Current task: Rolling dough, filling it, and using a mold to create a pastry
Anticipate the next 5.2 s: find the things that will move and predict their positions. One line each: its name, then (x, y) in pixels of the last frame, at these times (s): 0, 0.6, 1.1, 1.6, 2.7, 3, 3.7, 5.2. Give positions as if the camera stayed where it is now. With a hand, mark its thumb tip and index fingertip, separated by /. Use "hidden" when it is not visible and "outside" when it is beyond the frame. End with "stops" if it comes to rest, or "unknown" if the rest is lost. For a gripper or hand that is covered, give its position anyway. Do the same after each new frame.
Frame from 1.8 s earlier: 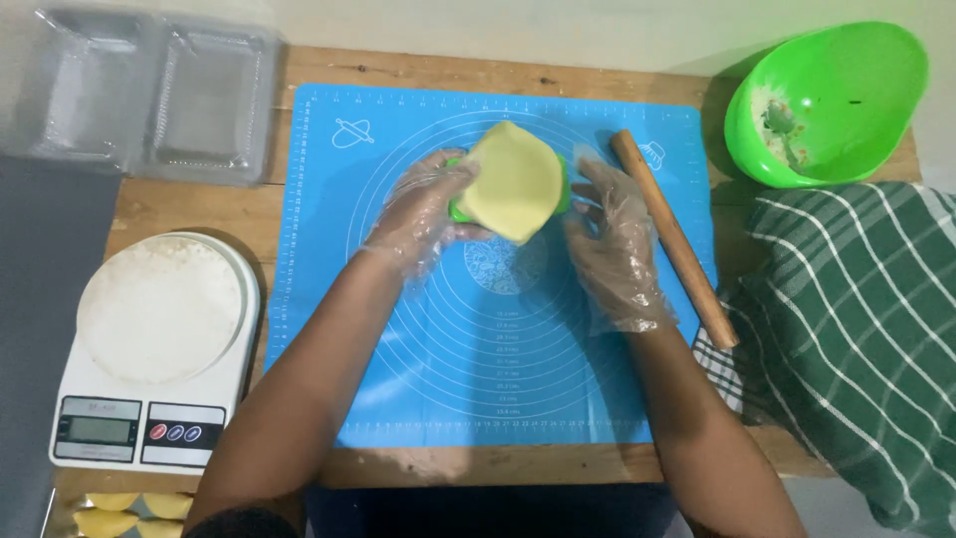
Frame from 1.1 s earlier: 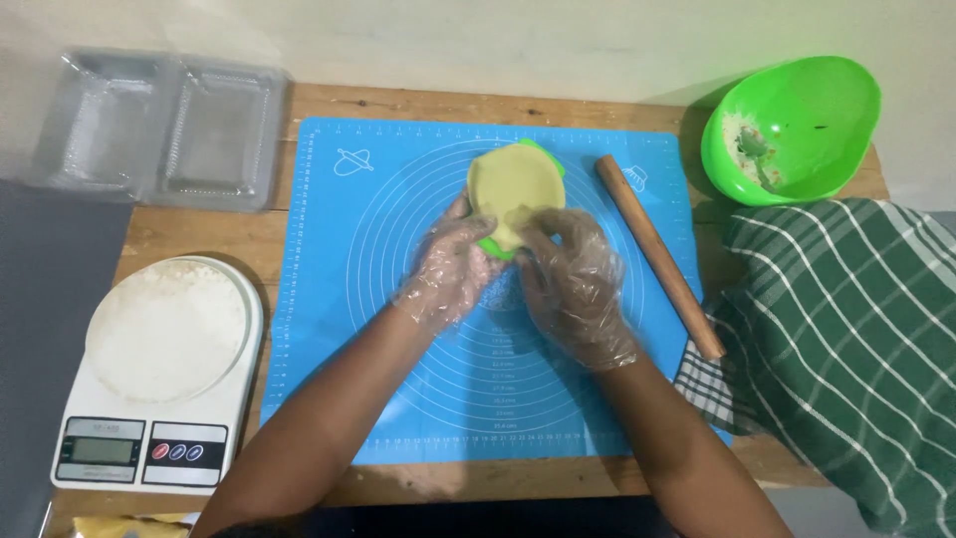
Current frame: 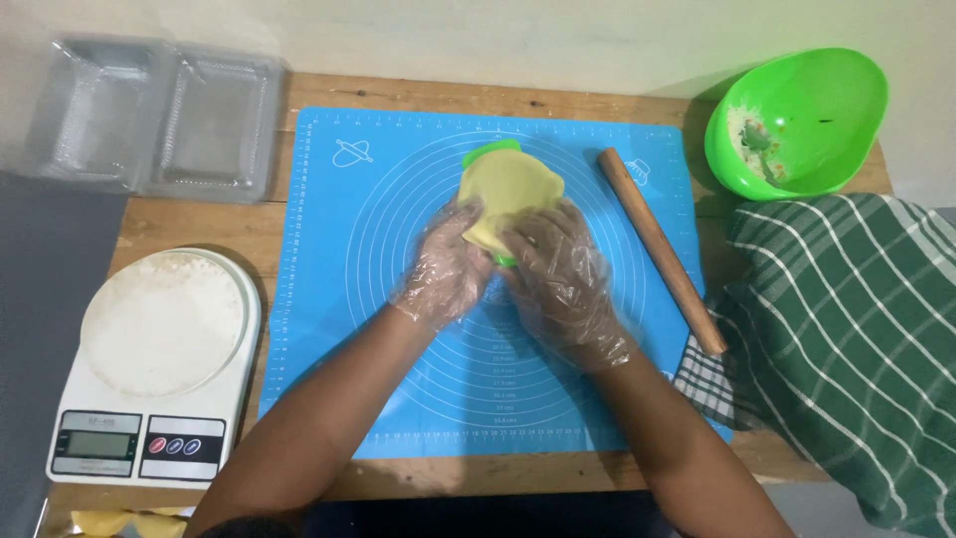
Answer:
left hand: (488, 195)/(498, 179) (491, 193)/(493, 185) (504, 191)/(509, 184) (496, 193)/(510, 194) (486, 185)/(503, 197) (482, 182)/(495, 192) (486, 194)/(507, 201) (471, 171)/(503, 177)
right hand: (490, 272)/(500, 234) (501, 257)/(497, 233) (495, 259)/(501, 233) (487, 265)/(503, 222) (471, 276)/(492, 231) (492, 275)/(496, 240) (491, 282)/(490, 224) (494, 255)/(500, 232)

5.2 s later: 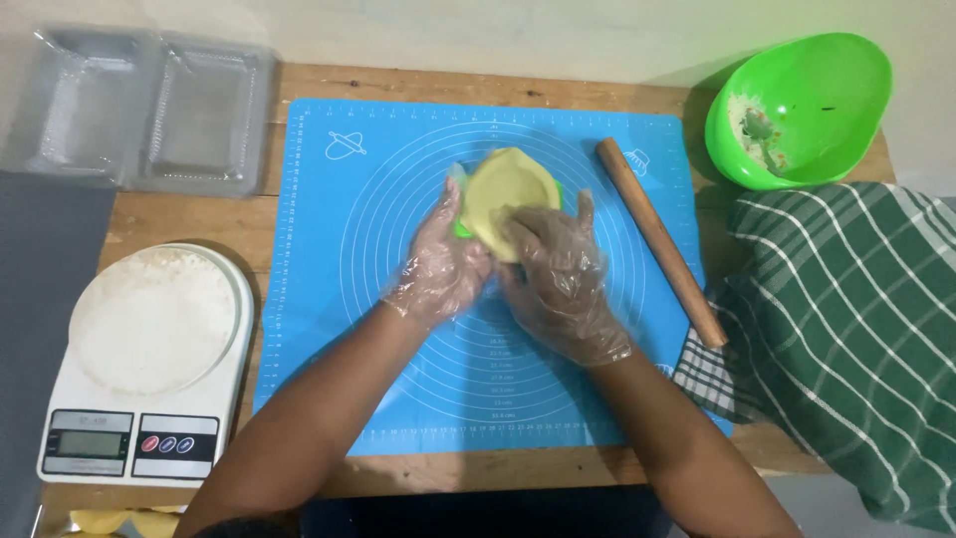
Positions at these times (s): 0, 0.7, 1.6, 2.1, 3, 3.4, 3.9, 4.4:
pale yellow dough sheet: (509, 203) (530, 201) (520, 202) (526, 204) (527, 202) (525, 203) (508, 206) (525, 206)
left hand: (469, 163)/(501, 169) (481, 185)/(515, 180) (481, 183)/(507, 196) (510, 208)/(512, 193) (509, 215)/(520, 186) (512, 214)/(520, 174) (479, 185)/(498, 171) (486, 184)/(516, 175)
right hand: (494, 248)/(499, 225) (482, 266)/(510, 213) (486, 279)/(492, 217) (492, 265)/(497, 211) (494, 263)/(510, 202) (495, 263)/(512, 208) (502, 240)/(498, 231) (495, 263)/(502, 220)

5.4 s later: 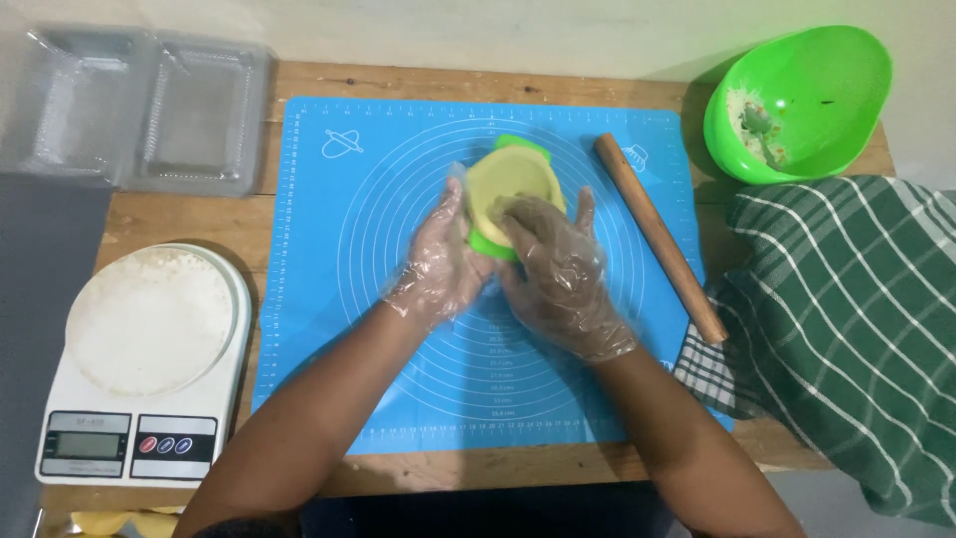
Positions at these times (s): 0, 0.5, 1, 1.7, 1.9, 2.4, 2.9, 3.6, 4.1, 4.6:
green plastic pastry mold: (509, 197) (514, 205) (515, 205) (521, 207) (521, 208) (521, 200) (519, 205) (529, 203) (526, 203) (513, 201)
pale yellow dough sheet: (514, 196) (518, 203) (520, 202) (526, 206) (529, 205) (530, 200) (526, 204) (536, 197) (532, 199) (514, 198)
left hand: (461, 170)/(511, 170) (463, 164)/(521, 183) (479, 178)/(512, 187) (490, 184)/(516, 186) (493, 177)/(517, 185) (503, 191)/(516, 191) (466, 167)/(517, 173) (483, 181)/(515, 175) (479, 190)/(507, 176) (470, 184)/(502, 171)

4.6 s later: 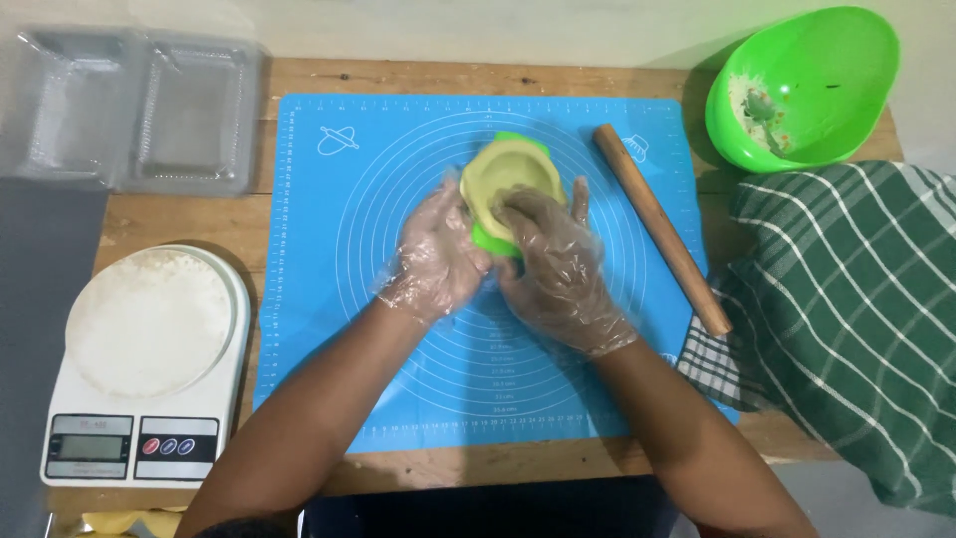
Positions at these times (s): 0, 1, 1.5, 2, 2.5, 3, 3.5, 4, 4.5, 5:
left hand: (466, 176)/(498, 163) (470, 186)/(500, 174) (471, 172)/(499, 159) (472, 172)/(500, 161) (471, 163)/(502, 151) (454, 163)/(480, 143) (460, 165)/(479, 148) (453, 159)/(483, 145) (461, 169)/(486, 147) (477, 184)/(508, 159)
right hand: (495, 256)/(499, 211) (494, 259)/(508, 202) (480, 265)/(494, 205) (494, 249)/(510, 194) (485, 258)/(499, 207) (499, 251)/(496, 217) (499, 254)/(493, 217) (545, 240)/(518, 191) (541, 212)/(569, 165) (538, 205)/(549, 190)

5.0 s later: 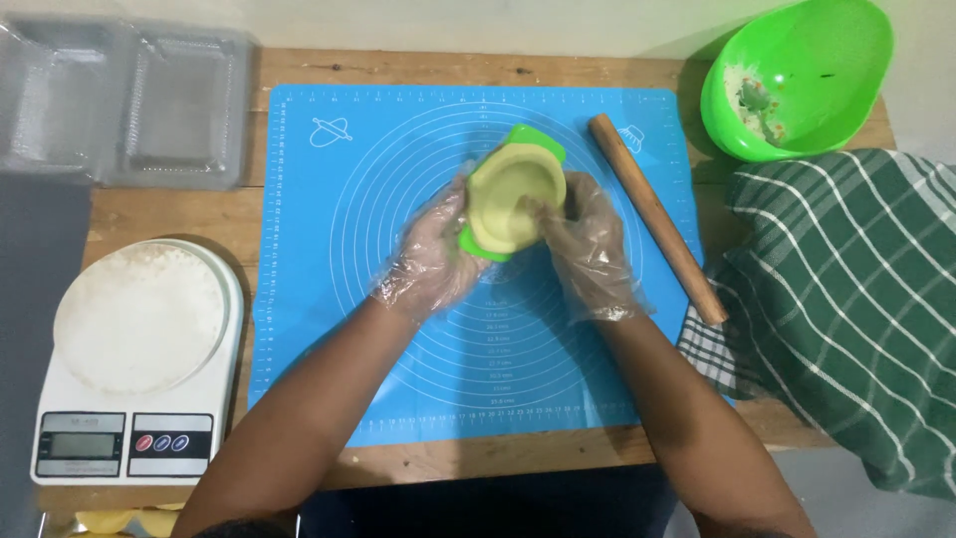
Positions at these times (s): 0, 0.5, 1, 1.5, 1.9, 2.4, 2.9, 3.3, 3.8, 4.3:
green plastic pastry mold: (514, 193) (507, 200) (496, 197) (480, 199) (482, 192) (506, 198) (520, 185) (520, 97) (510, 109) (623, 124)
pale yellow dough sheet: (517, 196) (508, 202) (496, 197) (481, 198) (484, 191) (506, 198) (519, 186) (514, 99) (507, 110) (623, 122)
metal spoon: (760, 111) (760, 111) (760, 111) (760, 111) (760, 111) (817, 64) (813, 92) (827, 81) (806, 73) (852, 56)
left hand: (472, 176)/(503, 150) (484, 192)/(496, 173) (461, 171)/(487, 154) (420, 159)/(474, 156) (422, 154)/(487, 149) (448, 162)/(510, 152) (461, 149)/(517, 140) (502, 46)/(511, 29) (465, 64)/(493, 41) (577, 70)/(615, 68)
right hand: (534, 197)/(545, 182) (532, 208)/(544, 195) (541, 203)/(553, 187) (884, 54)/(890, 47) (783, 125)/(806, 127) (822, 94)/(845, 90) (792, 103)/(803, 96) (786, 90)/(804, 111) (758, 67)/(775, 96) (802, 39)/(821, 84)

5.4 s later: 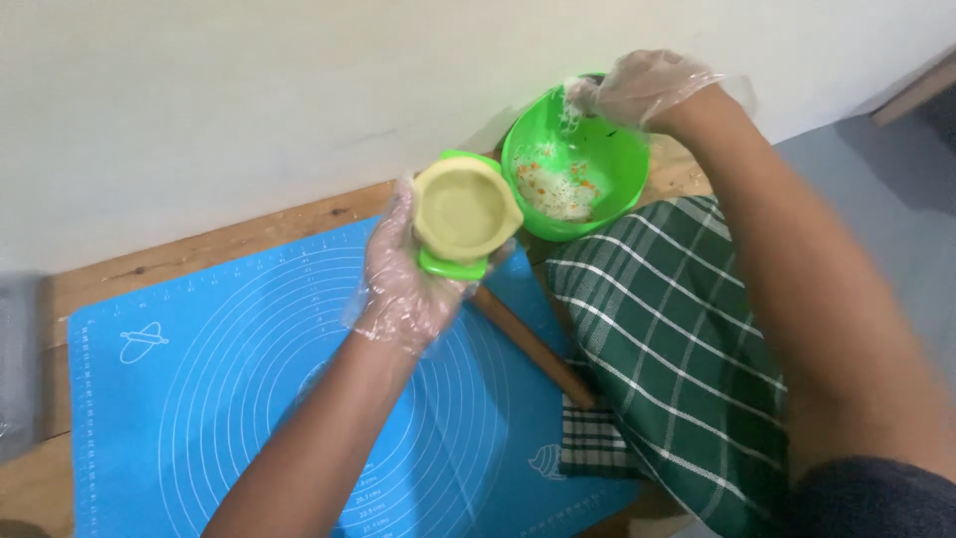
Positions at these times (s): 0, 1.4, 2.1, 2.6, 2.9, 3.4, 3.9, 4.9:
green plastic pastry mold: (463, 215) (509, 220) (480, 208) (482, 212) (486, 204) (497, 204) (499, 206) (311, 390)
pale yellow dough sheet: (465, 209) (510, 215) (482, 202) (485, 206) (488, 198) (500, 198) (501, 200) (312, 387)
metal spoon: (620, 96) (579, 151) (633, 127) (628, 139) (618, 97) (560, 151) (572, 133) hidden
left hand: (403, 176)/(460, 170) (456, 166)/(507, 178) (425, 161)/(474, 168) (430, 162)/(482, 170) (428, 155)/(492, 166) (439, 155)/(494, 163) (443, 157)/(496, 167) (230, 347)/(294, 328)
right hand: (562, 84)/(633, 98) (510, 183)/(554, 150) (588, 126)/(605, 146) (591, 152)/(608, 162) (553, 114)/(620, 120) (500, 159)/(533, 161) (504, 143)/(538, 156) (385, 275)/(371, 277)

